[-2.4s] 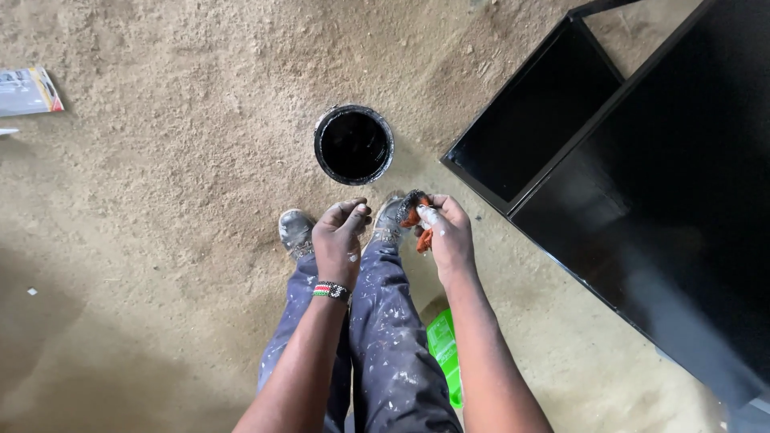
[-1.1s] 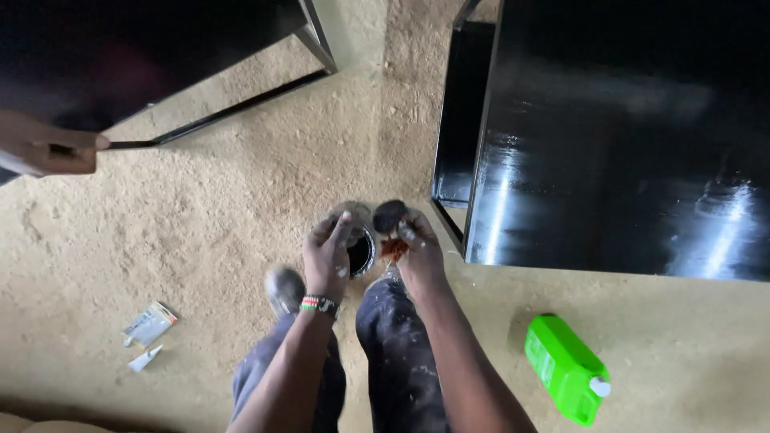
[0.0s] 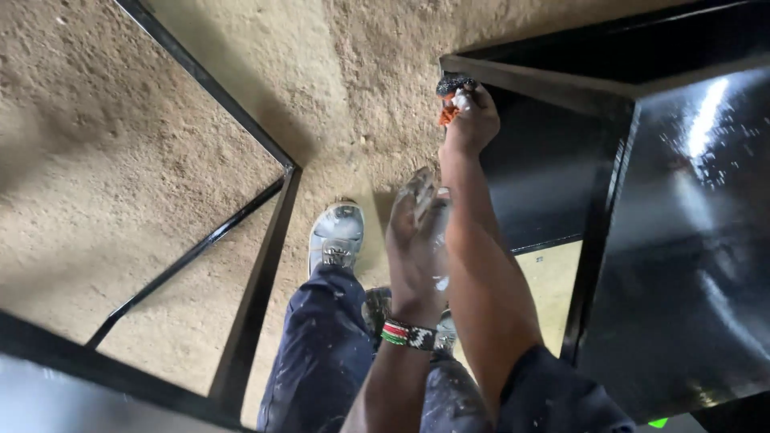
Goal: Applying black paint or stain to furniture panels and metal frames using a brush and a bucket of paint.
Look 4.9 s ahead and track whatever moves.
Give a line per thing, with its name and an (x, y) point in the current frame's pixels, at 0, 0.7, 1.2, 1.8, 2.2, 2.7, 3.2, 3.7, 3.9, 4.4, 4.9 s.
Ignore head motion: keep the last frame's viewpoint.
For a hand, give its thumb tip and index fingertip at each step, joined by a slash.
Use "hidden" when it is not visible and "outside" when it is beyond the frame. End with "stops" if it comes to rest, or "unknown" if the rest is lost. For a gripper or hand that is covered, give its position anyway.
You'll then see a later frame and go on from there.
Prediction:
orange cloth paint pad with black tip: (452, 96) (496, 123) (454, 139) outside outside (466, 59) (468, 47) (455, 94) (450, 57) (578, 28) outside
left hand: (444, 195)/(424, 174) (429, 162)/(429, 161) (413, 170)/(415, 162) (461, 229)/(479, 178) (413, 114)/(420, 94) (392, 80)/(405, 93) (382, 110)/(401, 118) (384, 147)/(402, 141) (396, 146)/(401, 141) (398, 120)/(428, 113) (427, 149)/(428, 126)
right hand: (459, 96)/(462, 89) (499, 118)/(509, 115) (461, 131)/(457, 129) outside outside/(654, 27) (472, 68)/(465, 75) (468, 48)/(462, 58) (433, 94)/(445, 107) (443, 73)/(447, 83) (567, 22)/(573, 29) outside

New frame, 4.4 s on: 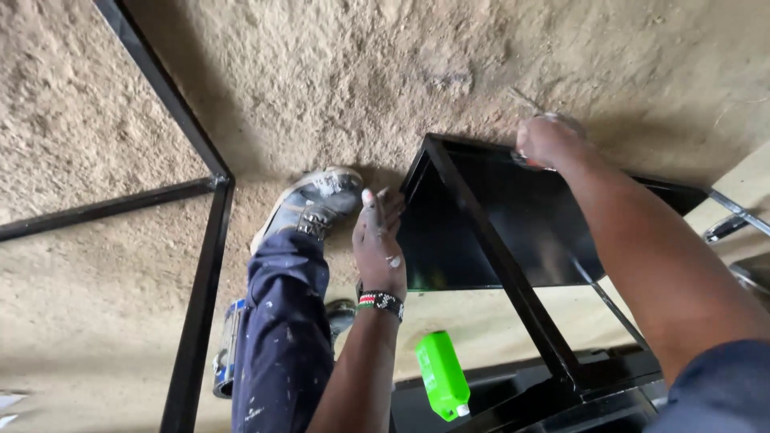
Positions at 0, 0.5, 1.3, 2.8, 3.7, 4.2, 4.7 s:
orange cloth paint pad with black tip: (529, 147) (516, 164) outside (252, 323) (272, 305) (258, 328) (247, 412)
left hand: (366, 196)/(392, 185) (383, 237)/(391, 213) (266, 382)/(269, 364) (200, 410)/(198, 372) (198, 396)/(205, 367) (201, 382)/(204, 360) outside
right hand: (525, 140)/(525, 143) (502, 148)/(495, 153) outside (249, 329)/(259, 306) (272, 294)/(276, 298) (250, 319)/(250, 313) (251, 406)/(246, 390)

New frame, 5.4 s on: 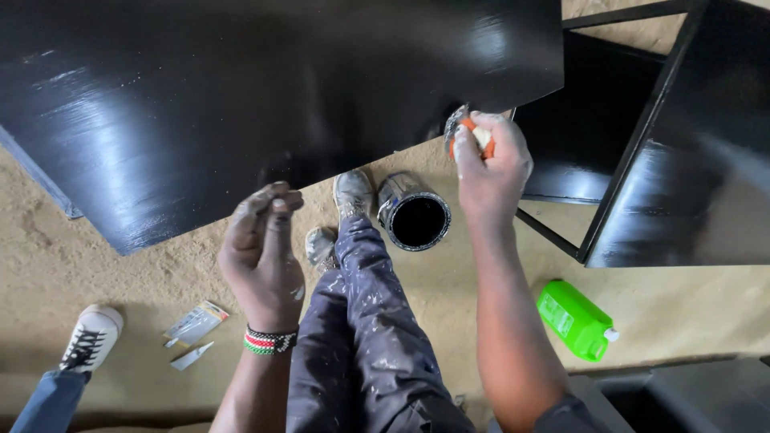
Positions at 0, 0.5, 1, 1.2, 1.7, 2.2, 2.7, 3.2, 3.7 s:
orange cloth paint pad with black tip: (467, 135) (615, 85) (407, 132) (603, 86) (340, 175) (50, 276) (384, 152) (645, 56) (352, 151)
left hand: (281, 203)/(285, 197) (275, 142)/(279, 139) (285, 128)/(282, 125) (239, 147)/(243, 133) (36, 227)/(49, 214) outside (183, 227)/(190, 218) (331, 170)/(336, 158) (56, 224)/(64, 212)
right hand: (454, 134)/(462, 124) (604, 87)/(606, 74) (417, 136)/(405, 130) (599, 88)/(597, 73) (341, 170)/(338, 162) (67, 274)/(51, 275) (392, 153)/(385, 142) (643, 52)/(649, 38) (351, 144)/(351, 138)

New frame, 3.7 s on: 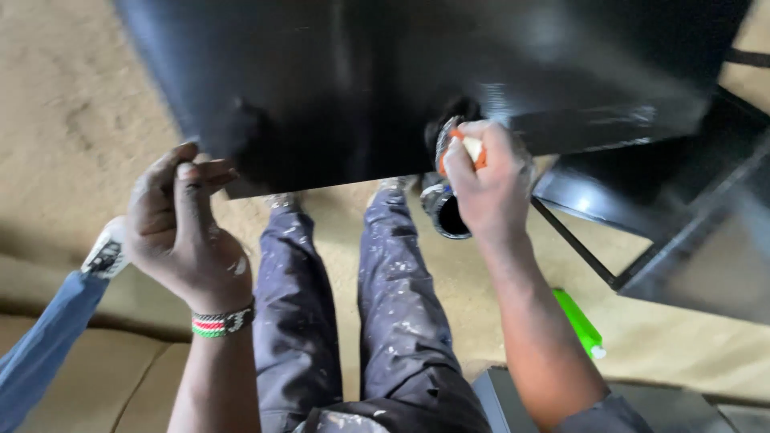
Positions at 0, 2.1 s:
orange cloth paint pad with black tip: (460, 148) (451, 201)
left hand: (183, 169)/(191, 158) (439, 225)/(426, 219)
right hand: (461, 141)/(462, 135) (459, 194)/(458, 199)

